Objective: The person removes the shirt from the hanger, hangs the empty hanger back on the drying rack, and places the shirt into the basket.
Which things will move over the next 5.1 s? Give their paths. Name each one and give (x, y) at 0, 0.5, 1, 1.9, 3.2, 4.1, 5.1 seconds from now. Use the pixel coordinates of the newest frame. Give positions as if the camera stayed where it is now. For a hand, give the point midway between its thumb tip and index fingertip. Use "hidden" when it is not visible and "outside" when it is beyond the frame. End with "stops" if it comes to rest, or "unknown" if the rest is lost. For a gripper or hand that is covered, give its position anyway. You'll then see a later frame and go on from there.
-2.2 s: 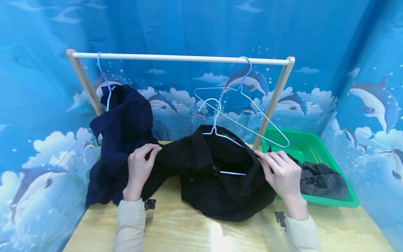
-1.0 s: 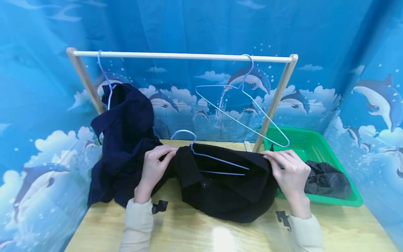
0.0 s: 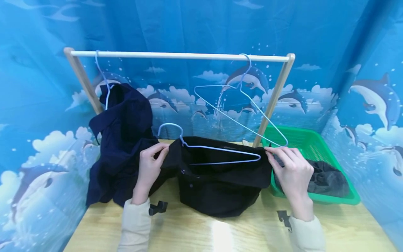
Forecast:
black shirt: (214, 178) (208, 180) (210, 181) (205, 179) stops
light blue wire hanger: (190, 154) (194, 154) (206, 163) (236, 149) (256, 143) (233, 93) (219, 102)
left hand: (170, 147) (175, 148) (187, 152) (170, 148) (167, 148) (174, 150) (177, 150)
right hand: (266, 149) (255, 151) (237, 165) (271, 152) (293, 147) (265, 106) (246, 113)

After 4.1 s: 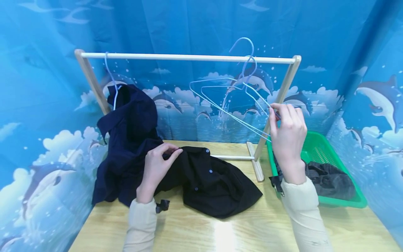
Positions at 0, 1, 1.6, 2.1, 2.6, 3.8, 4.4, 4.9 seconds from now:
light blue wire hanger: (238, 94) (225, 103) stops
left hand: (179, 151) (182, 150) (194, 153) (201, 157) (176, 164) (218, 164) (216, 184) (205, 179)
right hand: (271, 107) (252, 114) (202, 151) (215, 157) (239, 171) (235, 192) (221, 182) (226, 189)

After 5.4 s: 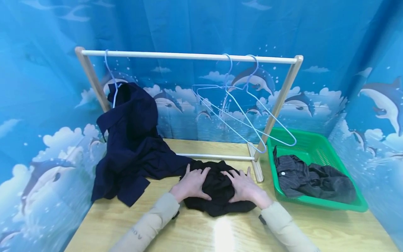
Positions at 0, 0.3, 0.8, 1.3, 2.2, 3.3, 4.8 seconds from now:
black shirt: (218, 188) (219, 191) (226, 190) (255, 170) (324, 162) (309, 162) (313, 168)
left hand: (210, 184) (212, 187) (218, 182) (244, 166) (314, 163) (286, 164) (231, 160)
right hand: (224, 188) (224, 189) (235, 187) (267, 168) (340, 150) (301, 162) (251, 165)

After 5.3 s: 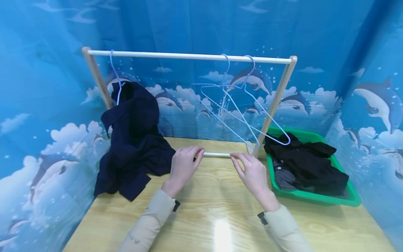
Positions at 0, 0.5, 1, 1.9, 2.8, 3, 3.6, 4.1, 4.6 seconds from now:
navy blue shirt: (133, 141) (133, 141) (133, 141) (137, 141) (137, 141) (138, 141) (143, 139) (153, 138) (168, 155)
light blue wire hanger: (120, 92) (120, 92) (120, 92) (125, 93) (130, 98) (132, 98) (135, 90) (148, 89) (172, 109)
left hand: (203, 150) (166, 130) (116, 122) (125, 132) (139, 139) (141, 141) (136, 138) (122, 133) (120, 132)
right hand: (231, 157) (218, 150) (207, 143) (188, 131) (136, 122) (138, 125) (155, 112) (178, 112) (213, 127)

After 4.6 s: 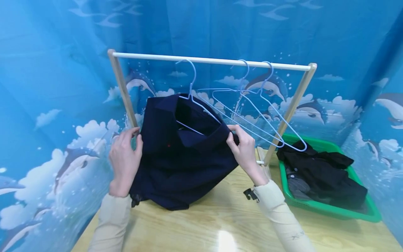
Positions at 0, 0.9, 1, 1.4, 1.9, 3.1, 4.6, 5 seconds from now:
navy blue shirt: (181, 155) (199, 175) (202, 176) (209, 179) (217, 180) (219, 181) (214, 183) (215, 182)
light blue wire hanger: (188, 111) (215, 142) (218, 142) (224, 146) (233, 146) (233, 146) (213, 156) (205, 151)
left hand: (138, 130) (168, 137) (170, 140) (174, 143) (181, 146) (184, 145) (196, 146) (187, 143)
right hand: (228, 130) (260, 158) (263, 158) (270, 159) (280, 159) (277, 159) (255, 164) (271, 157)

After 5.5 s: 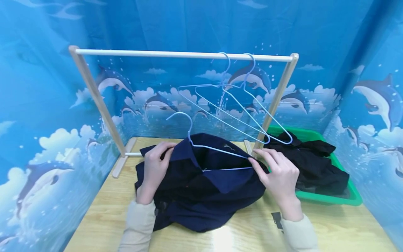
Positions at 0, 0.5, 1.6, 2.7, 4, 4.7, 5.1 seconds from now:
navy blue shirt: (200, 184) (200, 184) (196, 189) (196, 187) stops
light blue wire hanger: (193, 154) (192, 154) (207, 161) (236, 152) (230, 108) (202, 99) (201, 101)
left hand: (175, 146) (173, 146) (189, 151) (178, 151) (165, 146) (169, 147) (173, 147)
right hand: (253, 153) (259, 151) (238, 162) (269, 152) (260, 116) (222, 102) (224, 110)

